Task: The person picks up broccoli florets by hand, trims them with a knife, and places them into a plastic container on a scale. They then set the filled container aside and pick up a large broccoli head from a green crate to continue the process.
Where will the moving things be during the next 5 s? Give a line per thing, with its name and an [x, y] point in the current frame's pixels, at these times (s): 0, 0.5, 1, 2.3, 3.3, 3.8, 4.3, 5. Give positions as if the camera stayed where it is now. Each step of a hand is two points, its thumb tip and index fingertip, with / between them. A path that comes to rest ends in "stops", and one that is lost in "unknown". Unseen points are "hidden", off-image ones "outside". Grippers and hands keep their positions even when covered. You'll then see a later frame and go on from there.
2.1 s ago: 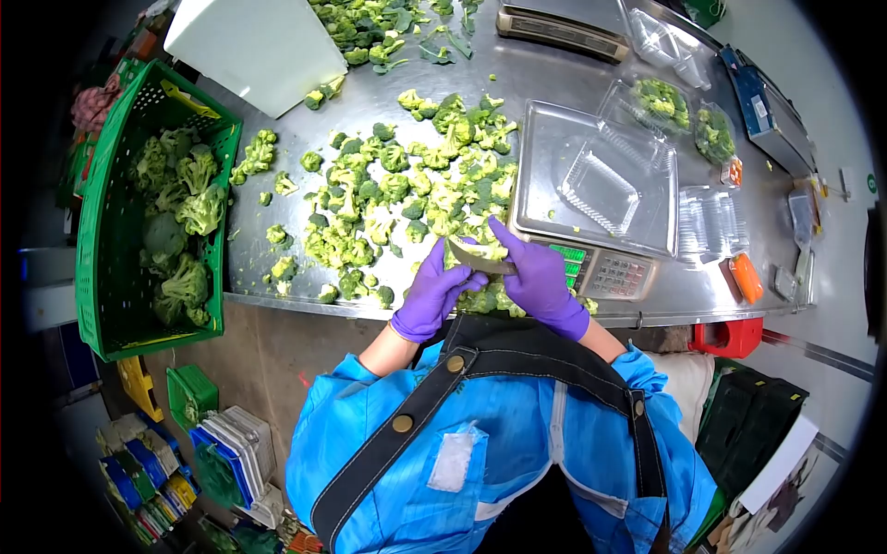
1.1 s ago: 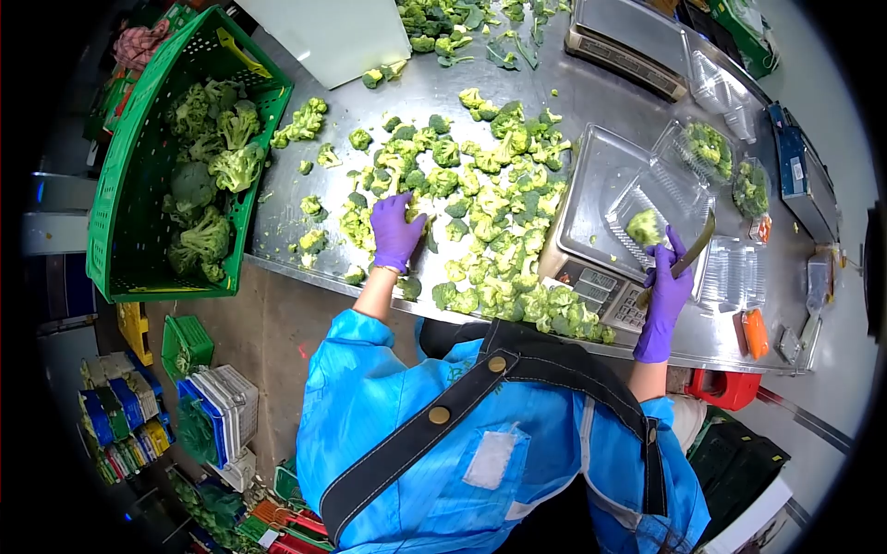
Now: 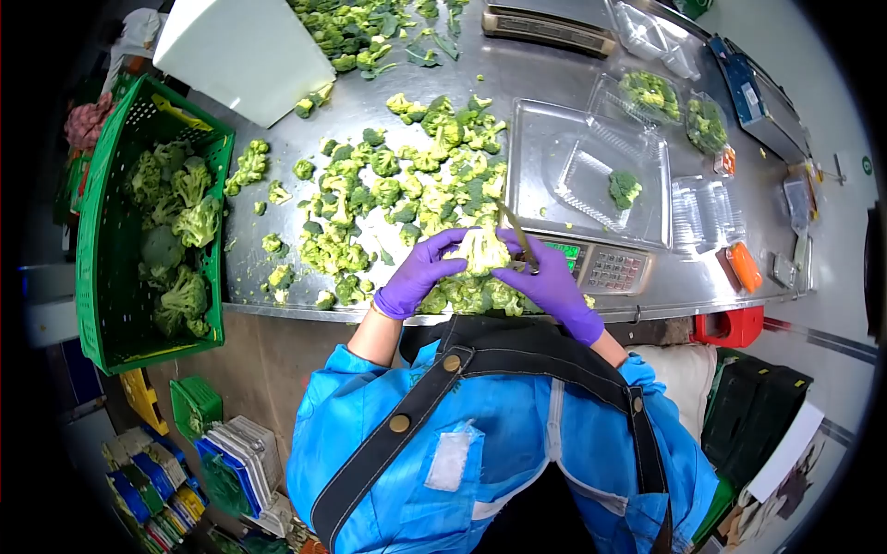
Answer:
curved knife with wooden handle: [523, 242] [646, 217] [678, 232] [610, 235] [517, 250] [526, 243] [630, 218] [570, 229]
broccoli floret with pale stem: [482, 249] [598, 185] stops
broccoli floret: hidden hidden hidden [346, 188] [481, 256] [476, 263] [589, 168] [589, 155]
left hand: [465, 263]/[473, 234] [447, 240]/[463, 226] [452, 242]/[466, 228] [349, 195]/[344, 177] [476, 257]/[484, 236] [446, 225]/[483, 242] [455, 237]/[474, 235] [380, 162]/[372, 151]
right hand: [502, 269]/[508, 231] [621, 203]/[616, 200] [658, 218]/[661, 208] [583, 234]/[577, 223] [494, 282]/[502, 253] [499, 266]/[500, 251] [610, 204]/[604, 189] [543, 240]/[532, 235]

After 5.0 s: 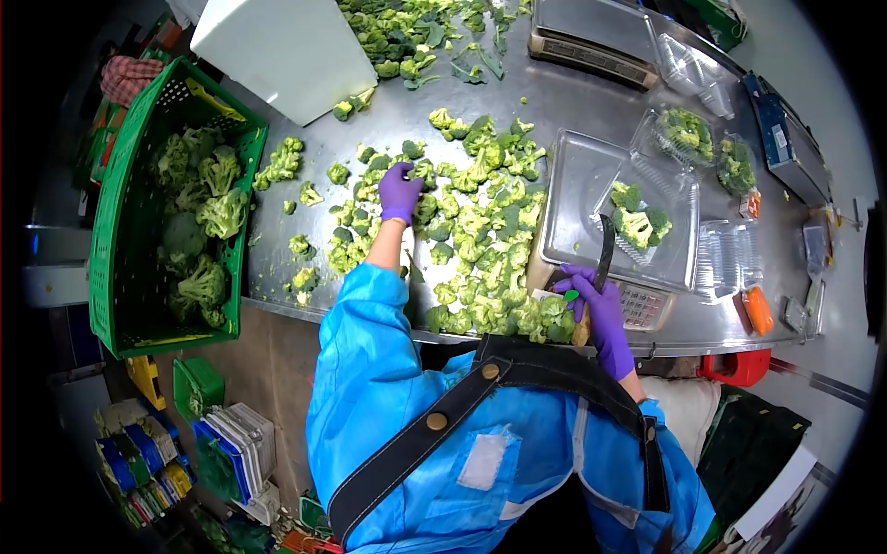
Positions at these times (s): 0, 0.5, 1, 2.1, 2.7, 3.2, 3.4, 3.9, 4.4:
curved knife with wooden handle: [603, 269] [591, 266] [664, 241] [607, 271] [596, 283] [594, 281] [587, 282] [570, 286] [532, 329]
broccoli floret: [419, 175] [488, 230] [629, 207] [648, 214] stops
broccoli floret: hidden hidden hidden [437, 229] [545, 279] [532, 280] [534, 277] [522, 280] [467, 240]
left hand: [419, 177]/[411, 165] [469, 233]/[493, 220] [503, 259]/[527, 269] [413, 228]/[435, 210] [528, 280]/[535, 274] [526, 289]/[537, 271] [527, 293]/[527, 259] [529, 294]/[532, 264] [466, 241]/[463, 225]
right hand: [576, 278]/[566, 270] [557, 282]/[564, 245] [633, 238]/[641, 222] [579, 278]/[575, 260] [558, 298]/[564, 263] [554, 300]/[555, 269] [549, 298]/[559, 267] [546, 300]/[554, 291] [518, 333]/[529, 314]

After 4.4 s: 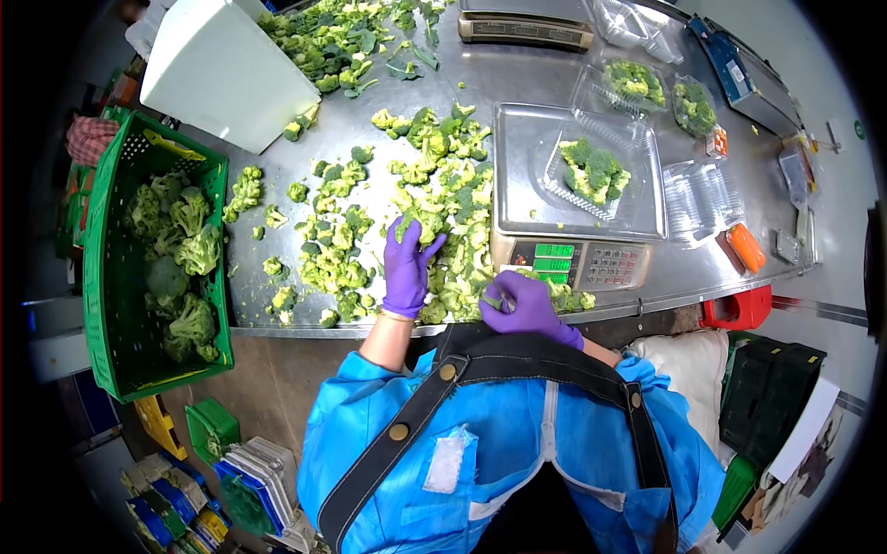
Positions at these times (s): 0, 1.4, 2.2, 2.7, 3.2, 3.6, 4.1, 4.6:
curved knife with wooden handle: [493, 302] [609, 231] [652, 247] [600, 253] [547, 252] [546, 244] [549, 244] [520, 242]
broccoli floret: [419, 229] [570, 215] [620, 197] stops
small broccoli floret: hidden hidden hidden hidden hidden [333, 226] [377, 207] [492, 261]
left hand: [414, 228]/[412, 214] [459, 265]/[456, 226] [412, 256]/[406, 223] [403, 251]/[399, 231] [387, 227]/[380, 206] [341, 228]/[335, 217] [363, 215]/[374, 204] [473, 256]/[475, 248]
right hand: [479, 309]/[489, 288] [591, 222]/[574, 247] [624, 235]/[620, 224] [572, 249]/[557, 243] [537, 271]/[502, 274] [537, 264]/[503, 271] [539, 265]/[506, 269] [498, 279]/[500, 249]

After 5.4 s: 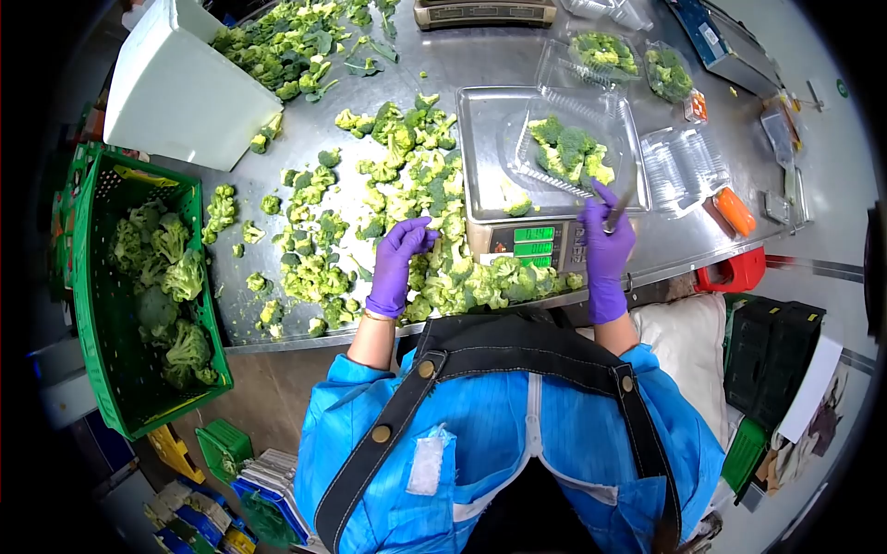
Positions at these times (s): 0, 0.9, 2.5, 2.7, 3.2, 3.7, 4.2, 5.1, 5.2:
curved knife with wooden handle: [615, 213] [630, 219] [630, 221] [632, 222] [624, 222] [632, 224] [631, 227] stops
small broccoli floret: [517, 202] [511, 202] [476, 207] [461, 198] [492, 206] [525, 195] [491, 205] stops
left hand: [420, 230]/[429, 221] [515, 212]/[515, 192] [480, 214]/[476, 190] [471, 208]/[463, 185] [499, 217]/[495, 191] [532, 206]/[531, 178] [467, 199]/[456, 175] [410, 155]/[399, 134] [407, 164]/[397, 144]
right hand: [584, 204]/[595, 184] [598, 209]/[598, 194] [598, 209]/[595, 196] [599, 211]/[596, 197] [589, 213]/[586, 200] [598, 216]/[596, 203] [598, 219]/[597, 205] stops

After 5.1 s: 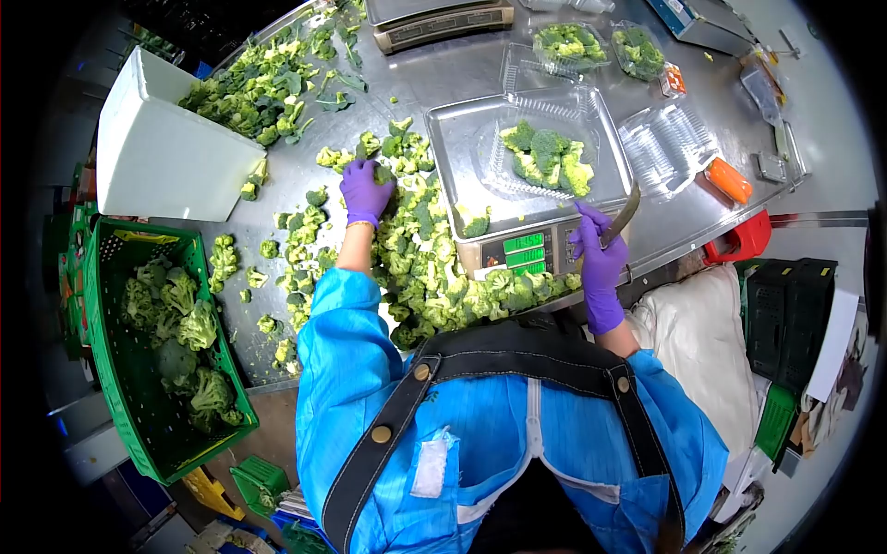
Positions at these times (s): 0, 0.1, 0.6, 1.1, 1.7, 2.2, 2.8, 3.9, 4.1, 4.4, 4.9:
curved knife with wooden handle: [615, 226] [617, 228] [608, 232] [559, 241] [577, 231] [599, 230] stops
small broccoli floret: [473, 222] [473, 222] [473, 222] [473, 222] [475, 226] [431, 228] [468, 217] [441, 250] [459, 251] [453, 253] [453, 257]
broccoli floret: [381, 175] [382, 183] [404, 223] [441, 214] [476, 184] [476, 184] [476, 184] [436, 221] [454, 222] [448, 225] [448, 230]
left hand: [392, 183]/[378, 165] [390, 192]/[377, 174] [395, 235]/[388, 207] [445, 223]/[432, 201] [482, 240]/[471, 210] [442, 236]/[421, 215] [475, 226]/[459, 203] [455, 260]/[443, 239] [471, 263]/[459, 244] [464, 266]/[456, 246] [463, 269]/[452, 249]
right hand: [584, 221]/[582, 207] [585, 221]/[583, 207] [574, 231]/[571, 217] [528, 256]/[523, 236] [548, 238]/[544, 224] [568, 232]/[564, 218] stops

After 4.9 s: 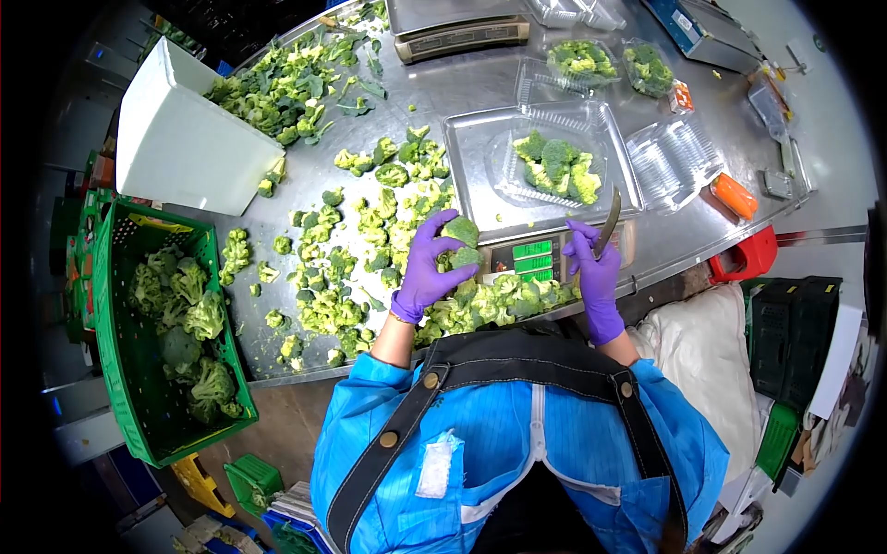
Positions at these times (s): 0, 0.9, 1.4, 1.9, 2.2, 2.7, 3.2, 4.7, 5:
curved knife with wooden handle: [606, 234] [610, 233] [609, 233] [610, 233] [609, 233] [615, 235] [619, 236] [576, 233] [579, 240]
small broccoli floret: [464, 258] [447, 259] [470, 258] [489, 249] [497, 241] [488, 206] [528, 148] stops
broccoli floret: [460, 231] [486, 219] [486, 219] [492, 221] [500, 219] [522, 173] stops
broccoli floret: hidden hidden hidden hidden hidden hidden hidden [376, 162] [417, 161]
left hand: [473, 269]/[463, 250] [456, 269]/[446, 250] [480, 271]/[469, 252] [496, 263]/[487, 244] [507, 253]/[497, 231] [499, 215]/[491, 198] [529, 161]/[521, 132] [373, 172]/[372, 164] [410, 165]/[417, 142]
right hand: [576, 236]/[573, 224] [579, 236]/[575, 224] [578, 236]/[574, 224] [580, 235]/[576, 225] [580, 235]/[576, 225] [588, 235]/[584, 225] [593, 238]/[589, 227] [547, 241]/[542, 231] [553, 245]/[548, 235]

